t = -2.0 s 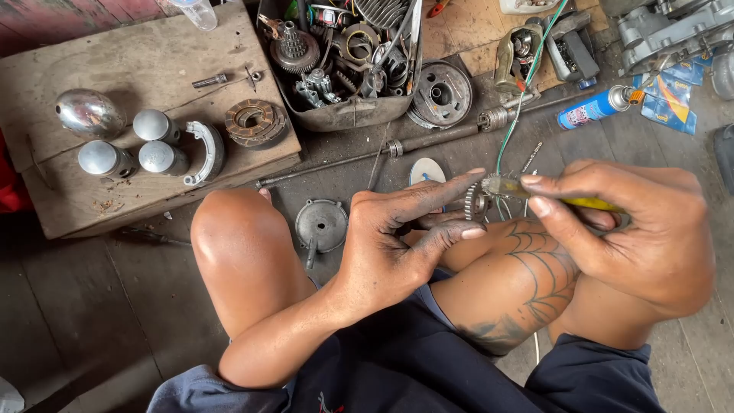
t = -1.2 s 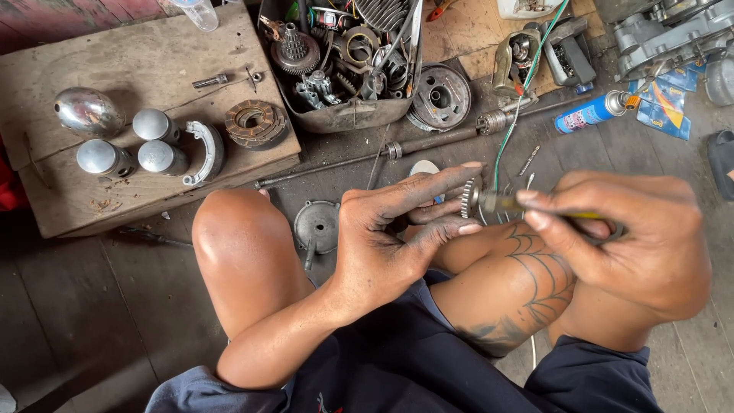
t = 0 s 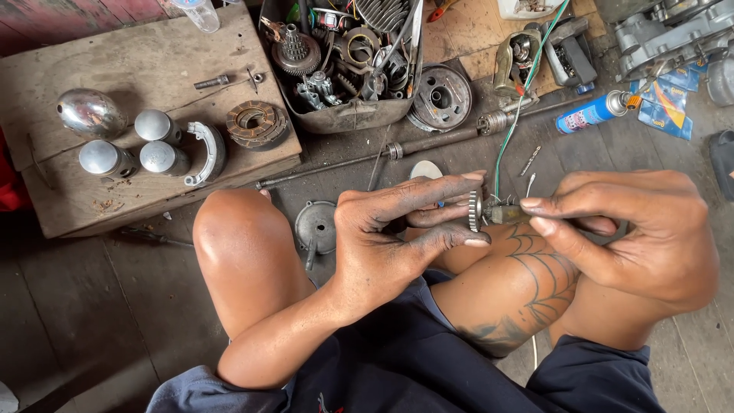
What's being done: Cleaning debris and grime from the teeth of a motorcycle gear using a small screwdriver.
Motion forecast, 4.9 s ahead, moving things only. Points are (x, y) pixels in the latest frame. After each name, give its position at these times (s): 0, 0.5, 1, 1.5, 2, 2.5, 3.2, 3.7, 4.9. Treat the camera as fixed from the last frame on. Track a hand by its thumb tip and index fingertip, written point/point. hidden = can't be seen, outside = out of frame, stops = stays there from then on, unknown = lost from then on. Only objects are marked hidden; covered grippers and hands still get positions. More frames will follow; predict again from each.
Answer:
small metal gear: (475, 210) (484, 217) (483, 221) (490, 217) (492, 219) (487, 230) (480, 223) (480, 225) (489, 203)
small yellow-handled brush: (553, 218) (557, 228) (557, 233) (559, 234) (561, 220) (559, 243) (557, 233) (554, 225) (571, 217)
left hand: (477, 232)/(473, 179) (484, 237)/(480, 189) (486, 253)/(481, 201) (484, 239)/(493, 194) (490, 239)/(500, 200) (480, 223)/(494, 212) (474, 211)/(488, 233) (474, 206)/(488, 235) (487, 228)/(496, 178)
right hand: (535, 215)/(537, 209) (538, 228)/(541, 214) (536, 234)/(544, 222) (542, 237)/(548, 225) (543, 217)/(548, 206) (537, 248)/(540, 238) (533, 235)/(537, 221) (530, 227)/(535, 218) (556, 213)/(557, 205)

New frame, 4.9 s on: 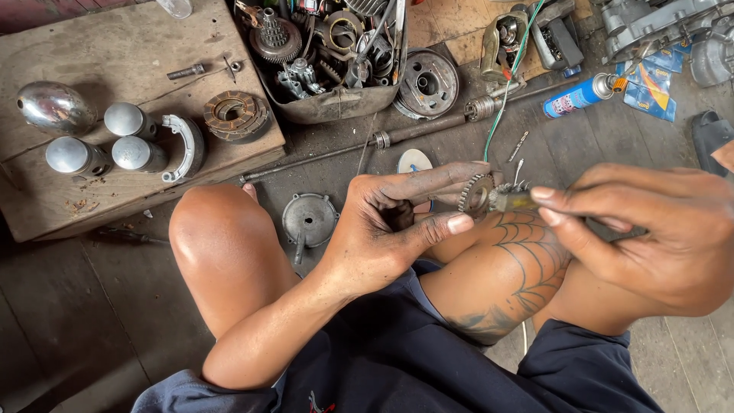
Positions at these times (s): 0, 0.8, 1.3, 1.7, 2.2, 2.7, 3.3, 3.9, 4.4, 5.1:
small yellow-handled brush: (560, 208) (553, 216) (558, 213) (560, 213) (549, 224) (555, 211) (550, 225) (549, 232) (572, 221) (556, 210)
right hand: (544, 203)/(545, 195) (528, 217)/(537, 216) (534, 212)/(545, 213) (538, 207)/(540, 199) (531, 219)/(532, 214) (532, 208)/(541, 212) (529, 219)/(539, 224) (524, 230)/(533, 227) (555, 221)/(565, 208) (538, 201)/(547, 193)

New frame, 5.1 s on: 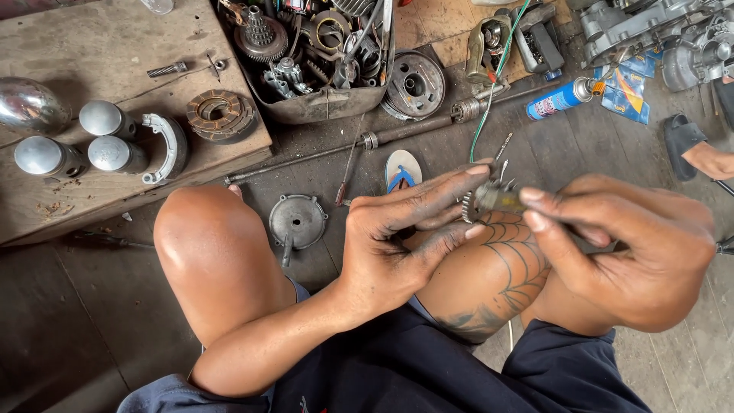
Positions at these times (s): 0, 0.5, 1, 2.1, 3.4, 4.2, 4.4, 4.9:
small yellow-handled brush: (546, 211) (541, 232) (550, 214) (553, 207) (543, 225) stops
left hand: (478, 229)/(479, 174) (472, 229)/(476, 180) (473, 232)/(476, 181) (464, 225)/(475, 182) stops
right hand: (529, 202)/(538, 194) (519, 231)/(530, 232) (533, 201)/(547, 205) (542, 194)/(545, 190) (525, 218)/(532, 206) (527, 219)/(536, 207) (531, 216)/(538, 204) (531, 219)/(532, 202)

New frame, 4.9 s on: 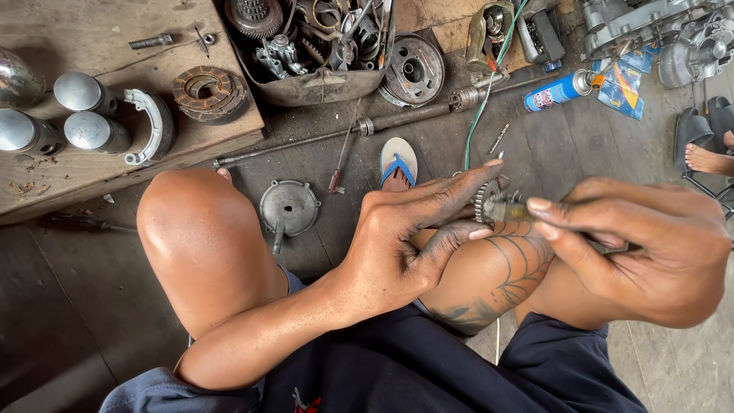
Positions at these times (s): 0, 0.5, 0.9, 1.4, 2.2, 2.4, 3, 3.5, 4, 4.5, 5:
small metal gear: (485, 203) (488, 204) (488, 204) (489, 200) (483, 192) stops
small yellow-handled brush: (554, 220) (558, 229) (558, 230) (575, 205) (562, 204) (561, 198) (560, 194) (562, 196) (558, 200) (564, 193) (557, 193)
left hand: (476, 224)/(491, 175) (477, 226)/(493, 175) (478, 227)/(493, 175) (484, 221)/(499, 167) (477, 214)/(493, 162) (475, 210)/(491, 160) stops
right hand: (539, 214)/(543, 196) (540, 227)/(547, 215) (544, 230)/(547, 212) (560, 193)/(569, 190) (549, 195)/(554, 190) (549, 187)/(554, 188) (543, 185)/(552, 180) (547, 185)/(553, 185) (539, 192)/(550, 192) (545, 183)/(552, 183) (539, 182)/(547, 181)

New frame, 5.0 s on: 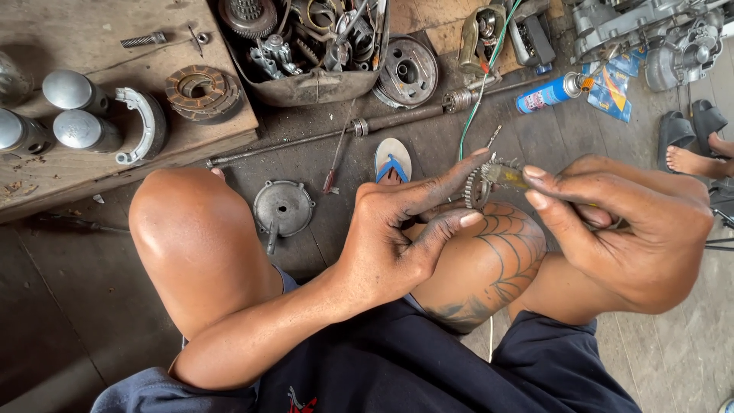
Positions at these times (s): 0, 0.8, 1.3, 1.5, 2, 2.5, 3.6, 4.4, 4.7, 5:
small metal gear: (476, 189) (480, 193) (483, 198) (485, 198) (484, 197) (484, 197) (481, 198) (486, 195) (466, 184) (452, 180)
small yellow-handled brush: (550, 190) (552, 195) (547, 215) (549, 214) (553, 201) (554, 206) (540, 223) (528, 192) (521, 187) (512, 189)
left hand: (474, 213)/(481, 156) (476, 217)/(487, 158) (477, 221)/(490, 162) (478, 222)/(491, 162) (478, 225)/(488, 162) (484, 225)/(492, 161) (477, 219)/(482, 161) (476, 207)/(495, 202) (455, 187)/(477, 188) (434, 171)/(466, 164)
right hand: (532, 180)/(541, 179) (533, 187)/(542, 179) (526, 216)/(538, 206) (525, 212)/(535, 201) (530, 199)/(537, 196) (531, 204)/(531, 200) (528, 227)/(518, 211) (516, 196)/(508, 179) (510, 190)/(504, 170) (495, 191)/(488, 172)

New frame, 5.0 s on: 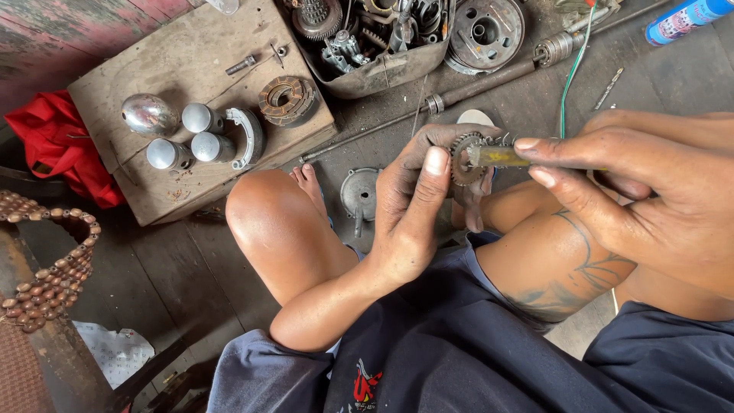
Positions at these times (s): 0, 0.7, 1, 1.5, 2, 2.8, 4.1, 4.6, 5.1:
small metal gear: (470, 159) (481, 181) (483, 186) (492, 194) (487, 191) (485, 193) (489, 154) (490, 154) (492, 159)
small yellow-handled brush: (556, 161) (557, 168) (554, 191) (558, 196) (558, 192) (555, 199) (657, 126) (601, 152) (601, 162)
left hand: (442, 154)/(492, 139) (459, 149)/(482, 184) (467, 153)/(492, 206) (485, 157)/(497, 212) (483, 153)/(483, 205) (483, 157)/(484, 201) (481, 180)/(490, 123) (482, 181)/(493, 120) (482, 187)/(492, 127)
right hand: (537, 164)/(523, 145) (545, 172)/(530, 160) (562, 208)/(528, 185) (565, 212)/(525, 185) (565, 205)/(532, 183) (564, 213)/(526, 195) (626, 133)/(621, 106) (579, 148)/(570, 140) (580, 165)/(575, 152)

